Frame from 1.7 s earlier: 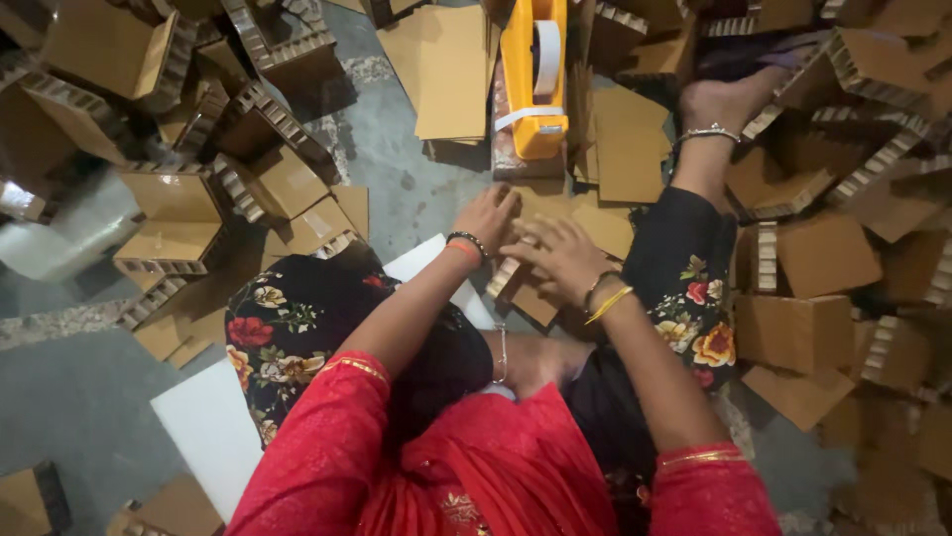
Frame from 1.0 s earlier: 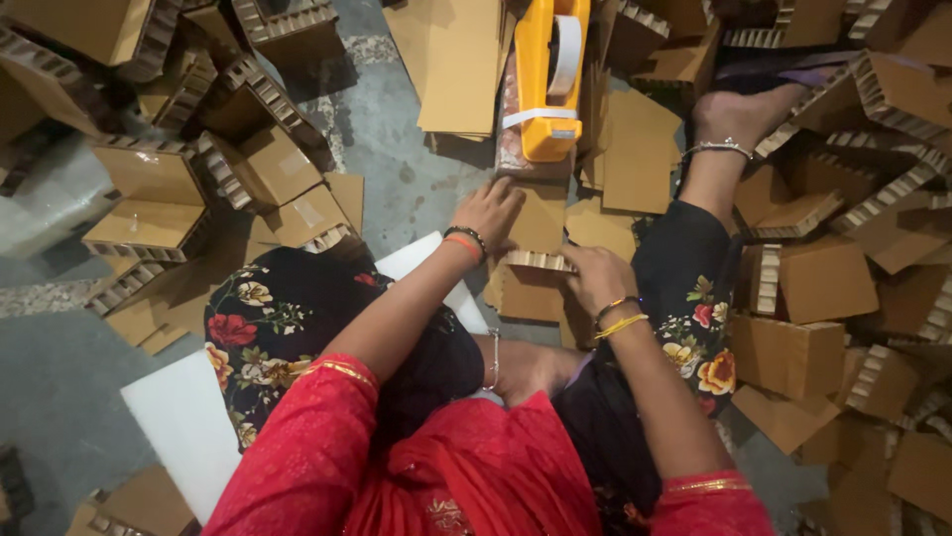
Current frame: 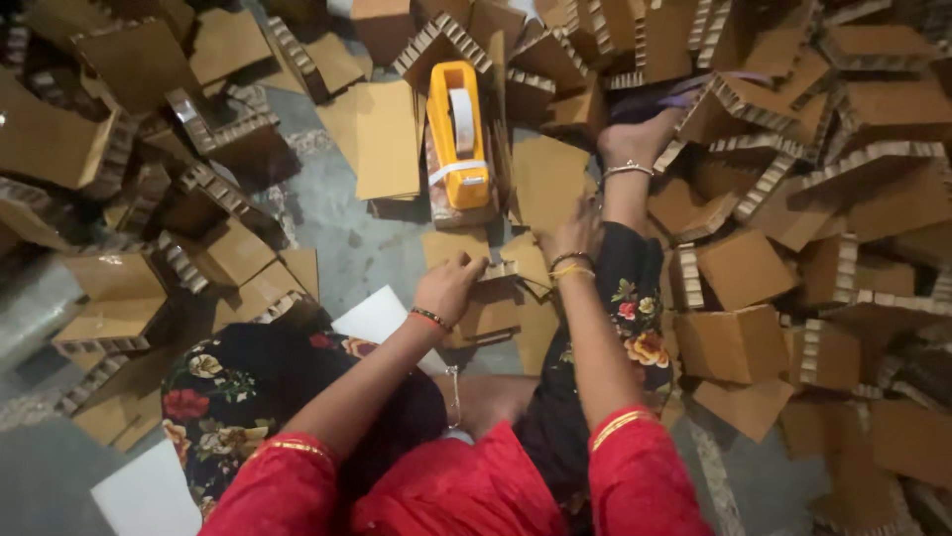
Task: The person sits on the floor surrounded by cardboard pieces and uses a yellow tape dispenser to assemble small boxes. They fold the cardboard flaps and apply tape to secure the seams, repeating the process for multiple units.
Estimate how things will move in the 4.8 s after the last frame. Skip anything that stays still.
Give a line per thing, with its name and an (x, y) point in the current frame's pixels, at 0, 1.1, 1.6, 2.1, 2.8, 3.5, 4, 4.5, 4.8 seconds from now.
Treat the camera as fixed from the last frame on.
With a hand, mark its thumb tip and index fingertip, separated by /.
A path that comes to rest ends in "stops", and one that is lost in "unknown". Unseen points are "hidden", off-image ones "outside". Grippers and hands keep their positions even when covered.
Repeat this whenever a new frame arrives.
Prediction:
folded honeycomb cardboard corner: (488, 295) (489, 301) (482, 307) (484, 299) (496, 295) (482, 275) (486, 278) (501, 297) (522, 307)
thin tan cardboard sheet: (550, 182) (484, 288) (477, 299) (483, 318) (490, 325) (481, 287) (483, 291) hidden hidden
left hand: (465, 281)/(482, 268) (474, 278)/(488, 267) (469, 298)/(492, 272) (472, 298)/(479, 273) (486, 305)/(484, 289) (474, 275)/(475, 267) (476, 278)/(477, 262) (486, 296)/(486, 269) (491, 307)/(519, 281)
right hand: (539, 234)/(582, 189) (501, 306)/(499, 289) (484, 316)/(483, 264) (489, 288)/(475, 253) (492, 306)/(485, 286) (504, 218)/(506, 222) (486, 255)/(508, 223) (523, 265)/(515, 259) (536, 258)/(532, 251)

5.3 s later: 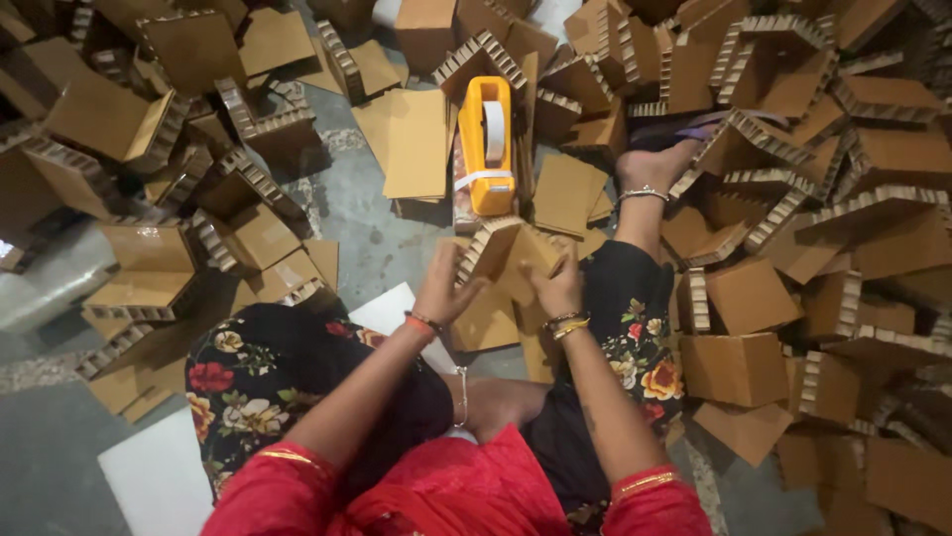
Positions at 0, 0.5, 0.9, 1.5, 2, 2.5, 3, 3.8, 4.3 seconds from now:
folded honeycomb cardboard corner: (503, 256) (471, 285) (460, 280) (464, 279) (465, 282) (469, 280) (488, 271) (472, 274) (465, 272)
left hand: (485, 279)/(468, 250) (466, 275)/(475, 251) (462, 273)/(473, 250) (469, 273)/(475, 249) (467, 275)/(479, 253) (477, 283)/(500, 274) (474, 277)/(478, 231) (475, 267)/(480, 243) (467, 268)/(475, 239)
right hand: (522, 265)/(547, 245) (513, 175)/(515, 182) (508, 183)/(504, 185) (511, 286)/(508, 303) (507, 218)/(498, 216) (519, 245)/(526, 231) (502, 266)/(509, 248) (499, 276)/(502, 286) (495, 216)/(497, 220)

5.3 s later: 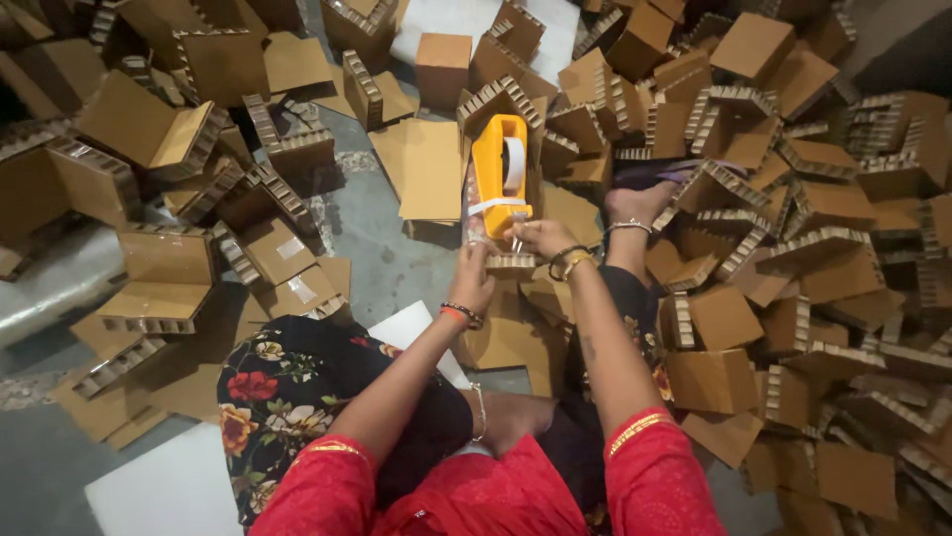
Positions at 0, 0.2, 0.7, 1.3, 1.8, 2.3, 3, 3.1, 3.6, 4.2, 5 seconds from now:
folded honeycomb cardboard corner: (509, 275) (507, 279) (520, 282) (355, 292) (148, 305) stops
folded honeycomb cardboard corner: (716, 380) (716, 380) (716, 380) (716, 380) (716, 380) (695, 397) (535, 337) (530, 336) (521, 343) (514, 343) (508, 335)
left hand: (487, 277)/(491, 252) (487, 277)/(492, 250) (504, 296)/(518, 281) (272, 225)/(217, 201) (609, 370)/(628, 333) (627, 380)/(641, 347) (626, 365)/(633, 342) (624, 360)/(630, 337) (561, 273)/(562, 257) (499, 305)/(497, 271) (496, 318)/(506, 306)
right hand: (515, 227)/(507, 237) (516, 238)/(513, 243) (536, 274)/(526, 269) (563, 277)/(555, 275) (667, 325)/(667, 323) (703, 397)/(717, 407) (514, 334)/(523, 304) (525, 327)/(533, 293) (541, 331)/(536, 313) (532, 341)/(532, 319) (542, 284)/(544, 264)

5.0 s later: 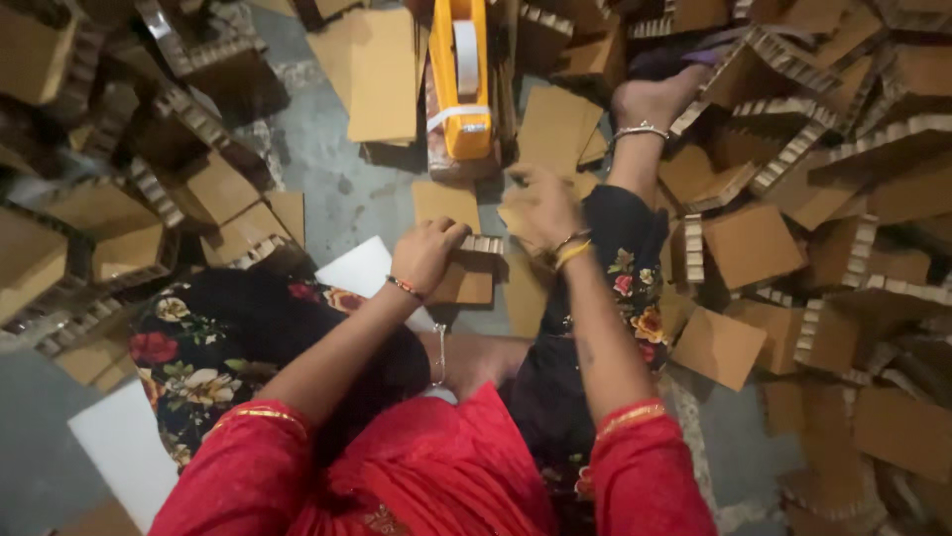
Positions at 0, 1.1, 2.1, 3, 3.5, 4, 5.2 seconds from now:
folded honeycomb cardboard corner: (470, 265) (465, 258) (446, 292) (480, 259) (471, 259) (458, 249) (459, 237)
yellow tape dispenser: (463, 74) (463, 74) (463, 74) (463, 74) (463, 74) (440, 68) (470, 82)
thin tan cardboard sheet: (556, 130) (588, 140) (469, 256) (471, 278) (476, 277) hidden hidden
left hand: (454, 247)/(465, 233) (452, 243)/(465, 226) (471, 240)/(474, 226) (457, 258)/(475, 232) (462, 241)/(472, 225) (459, 250)/(479, 213) (453, 205)/(459, 192)
right hand: (512, 201)/(516, 176) (622, 155)/(633, 142) (500, 261)/(510, 235) (496, 265)/(501, 230) (483, 202)/(509, 165) (452, 143)/(499, 117) (489, 105)/(509, 113)

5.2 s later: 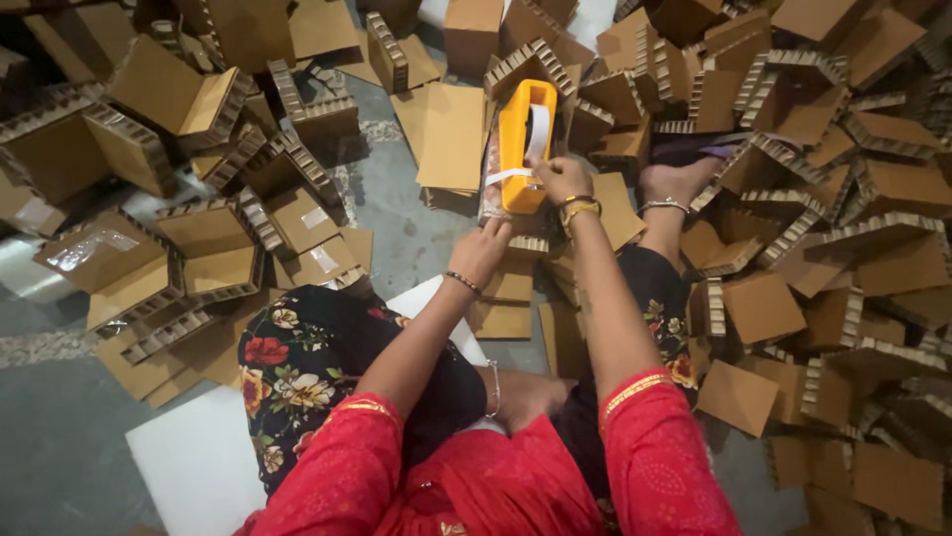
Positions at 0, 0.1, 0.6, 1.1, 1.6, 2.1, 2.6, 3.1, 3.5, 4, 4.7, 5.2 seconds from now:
folded honeycomb cardboard corner: (515, 265) (514, 265) (517, 257) (519, 269) (535, 249) (525, 258) (516, 265) (518, 255) (525, 256) (532, 262) (515, 259) (526, 260)
left hand: (497, 242)/(504, 231) (497, 244)/(504, 231) (496, 243)/(507, 229) (501, 251)/(511, 241) (498, 241)/(504, 224) (487, 281)/(462, 271) (492, 249)/(505, 237) (505, 242)/(511, 225) (502, 240)/(513, 226) (511, 258)/(531, 243) (493, 260)/(503, 223) (502, 256)/(515, 229)
right hand: (535, 163)/(549, 171) (542, 159)/(548, 170) (525, 253)/(537, 258) (524, 220)/(525, 221) (565, 247)/(565, 232) (534, 259)/(539, 233) (559, 187)/(559, 178) (538, 266)/(534, 273) (536, 256)/(549, 225) (546, 246)/(544, 243) (530, 265)/(531, 239) (540, 158)/(542, 163)

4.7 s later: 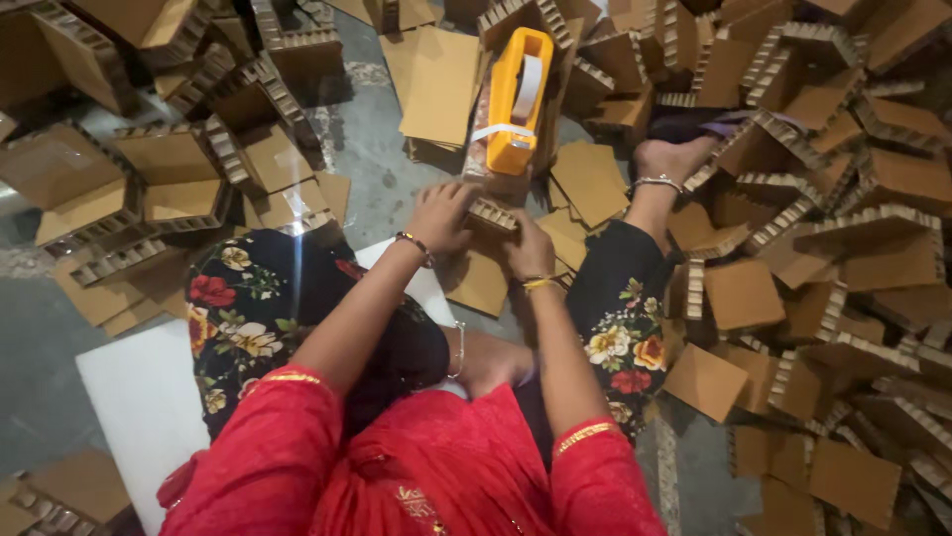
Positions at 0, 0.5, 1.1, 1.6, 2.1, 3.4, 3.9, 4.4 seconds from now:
folded honeycomb cardboard corner: (489, 231) (502, 233) (503, 226) (509, 229) (496, 181) hidden hidden hidden
folded honeycomb cardboard corner: (735, 295) (735, 295) (735, 295) (735, 295) (735, 295) (739, 321) (679, 229) (503, 277)
left hand: (465, 230)/(479, 192) (478, 226)/(494, 199) (477, 219)/(497, 186) (484, 217)/(505, 190) (475, 179)/(487, 155) (275, 121)/(296, 127) (481, 225)/(482, 221) (477, 260)/(484, 203)
right hand: (506, 239)/(510, 212) (528, 124)/(531, 129) (513, 230)/(534, 225) (519, 197)/(518, 195) (567, 262)/(565, 253) (728, 318)/(770, 311) (660, 268)/(713, 249) (540, 278)/(554, 261)

